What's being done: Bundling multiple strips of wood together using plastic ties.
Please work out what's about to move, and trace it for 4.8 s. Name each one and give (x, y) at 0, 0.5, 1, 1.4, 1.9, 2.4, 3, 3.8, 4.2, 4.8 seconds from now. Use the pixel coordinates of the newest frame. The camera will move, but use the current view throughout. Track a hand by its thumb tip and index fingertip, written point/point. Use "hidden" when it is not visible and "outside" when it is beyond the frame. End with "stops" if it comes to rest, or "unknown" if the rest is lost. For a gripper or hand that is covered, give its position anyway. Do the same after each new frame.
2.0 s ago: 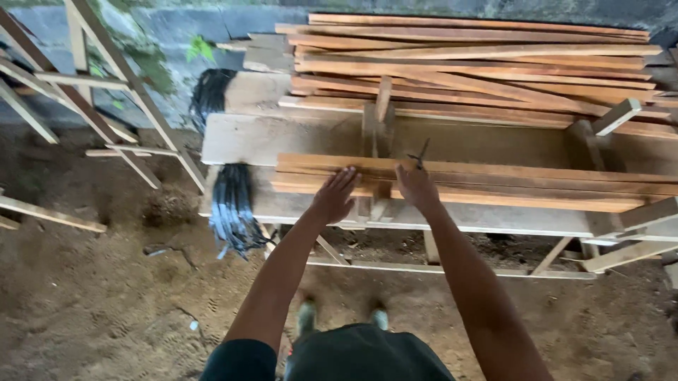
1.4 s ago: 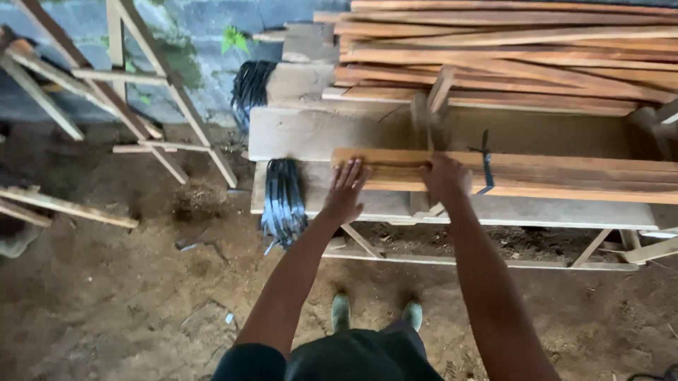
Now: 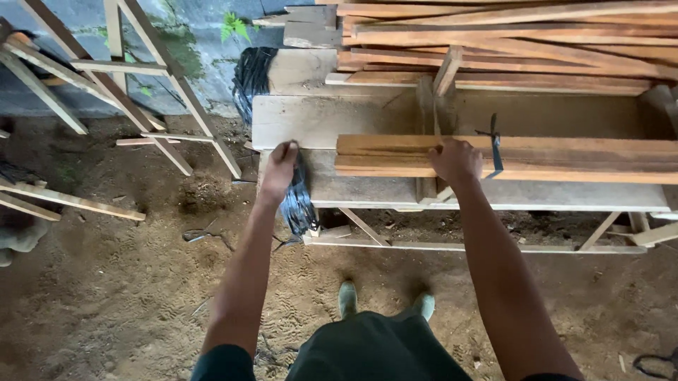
black plastic tie: (291, 155) (417, 165) (526, 184) (558, 158) (529, 104) (561, 60) (621, 65) outside outside (660, 126)
left hand: (297, 146)/(304, 150) (411, 177)/(411, 176) (527, 184)/(526, 169) (523, 143)/(533, 151) (467, 85)/(477, 91) (491, 40)/(499, 42) (651, 66)/(650, 71) (677, 79)/outside (633, 129)/(636, 131) (657, 210)/(648, 208)
right hand: (436, 152)/(441, 153) (423, 172)/(421, 181) (544, 200)/(544, 215) (639, 180)/(634, 196) outside/(670, 154) outside (637, 89)/(633, 72) outside outside outside

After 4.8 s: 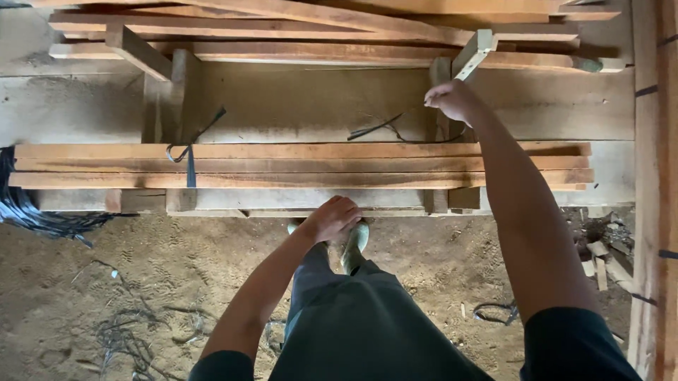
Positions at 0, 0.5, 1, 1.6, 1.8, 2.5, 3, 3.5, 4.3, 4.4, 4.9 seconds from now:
black plastic tie: (394, 120) (381, 129) (384, 135) (388, 175) (388, 175) (416, 171) (405, 143) (400, 140) (411, 126) (411, 127) (405, 129)
left hand: (360, 218)/(356, 215) (362, 200)/(354, 181) (359, 205)/(359, 199) (363, 221)/(365, 215) (367, 223)/(363, 224) (404, 195)/(410, 191) (405, 124)/(409, 115) (399, 132)/(401, 126) (415, 140)/(412, 134) (418, 131)/(409, 129) (409, 118)/(401, 113)
right hand: (427, 104)/(424, 101) (397, 141)/(398, 142) (407, 131)/(414, 137) (396, 194)/(399, 175) (390, 206)/(385, 192) (418, 153)/(405, 142) (415, 123)/(419, 115) (422, 118)/(422, 120) (401, 85)/(404, 90) (402, 88)/(405, 94) (413, 111)/(414, 110)

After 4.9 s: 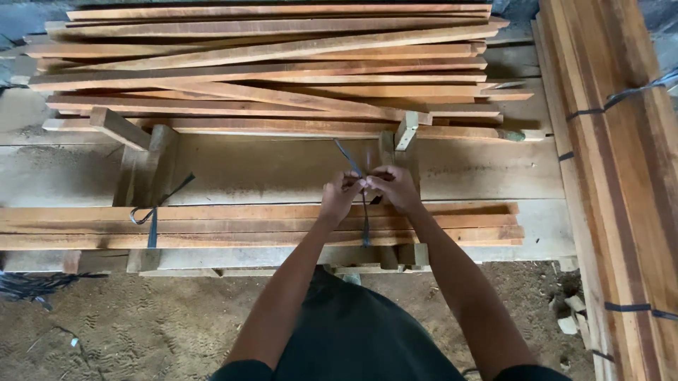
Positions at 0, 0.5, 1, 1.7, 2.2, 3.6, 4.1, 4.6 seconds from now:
left hand: (366, 183)/(360, 178) (366, 181)/(365, 178) (371, 185)/(366, 180) (377, 194)/(372, 185) (370, 190)/(370, 189) (368, 175)/(360, 202) (359, 176)/(360, 194) (365, 174)/(362, 186)

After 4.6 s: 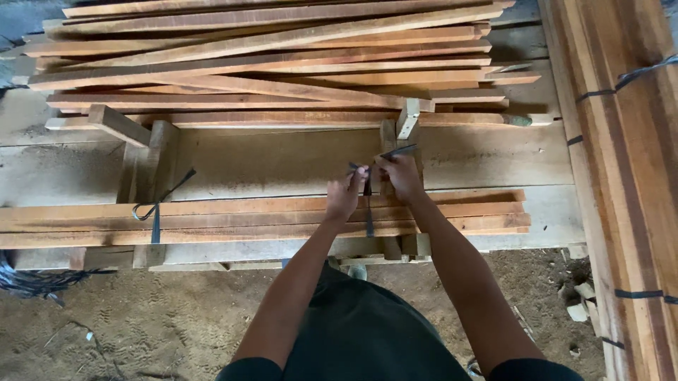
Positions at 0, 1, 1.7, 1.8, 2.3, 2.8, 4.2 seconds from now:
black plastic tie: (369, 190) (376, 193) (375, 195) (375, 195) (380, 190) (376, 197) (373, 209)
left hand: (368, 168)/(366, 179) (374, 178)/(369, 183) (377, 174)/(372, 176) (377, 175)/(371, 177) (380, 196)/(384, 210) (382, 219)/(376, 227) (364, 208)/(370, 197)
right hand: (377, 158)/(377, 162) (383, 158)/(386, 162) (378, 165)/(378, 170) (380, 164)/(381, 170) (380, 159)/(384, 167) (377, 161)/(379, 167) (351, 160)/(361, 166)

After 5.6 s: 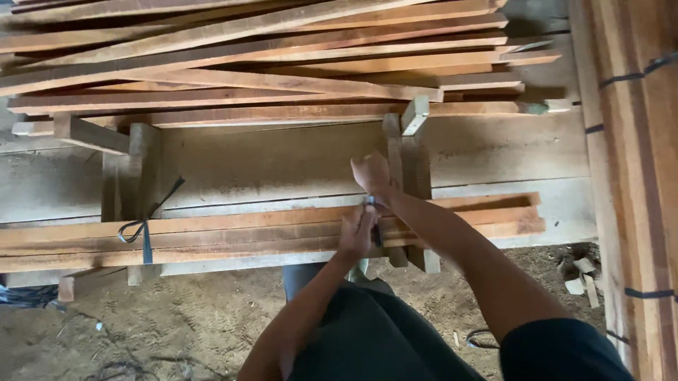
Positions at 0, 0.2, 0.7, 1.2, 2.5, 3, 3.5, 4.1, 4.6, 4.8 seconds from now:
left hand: (369, 206)/(375, 224) (375, 209)/(378, 226) (379, 209)/(385, 222) (362, 206)/(370, 213) (360, 214)/(368, 231) (364, 214)/(370, 230) (366, 209)/(361, 229) (366, 212)/(370, 232) (369, 211)/(379, 223) (367, 200)/(373, 217)
right hand: (356, 159)/(365, 170) (354, 169)/(359, 177) (368, 155)/(371, 170) (341, 166)/(349, 181) (350, 168)/(361, 184) (353, 174)/(359, 180) (373, 149)/(374, 167) (351, 164)/(360, 176) (352, 164)/(359, 176) (371, 147)/(373, 162)

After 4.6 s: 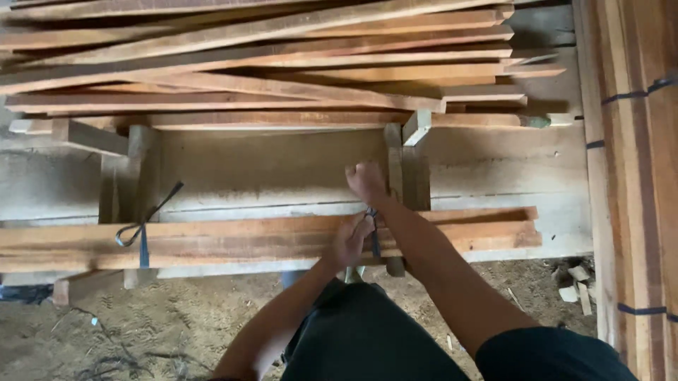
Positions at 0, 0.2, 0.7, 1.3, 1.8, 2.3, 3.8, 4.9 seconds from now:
black plastic tie: (373, 220) (373, 214) (380, 233) stops
left hand: (367, 218)/(377, 229) (366, 207)/(371, 223) (365, 190)/(360, 199) (359, 187)/(367, 191) (352, 217)/(349, 224) (371, 216)/(373, 228) (385, 217)/(379, 210) (379, 215)/(374, 215)
right hand: (352, 169)/(358, 181) (371, 152)/(372, 168) (405, 216)/(407, 224) (388, 243)/(390, 246) (386, 244)/(373, 238) (393, 240)/(381, 234) (392, 205)/(390, 192) (379, 234)/(382, 224)

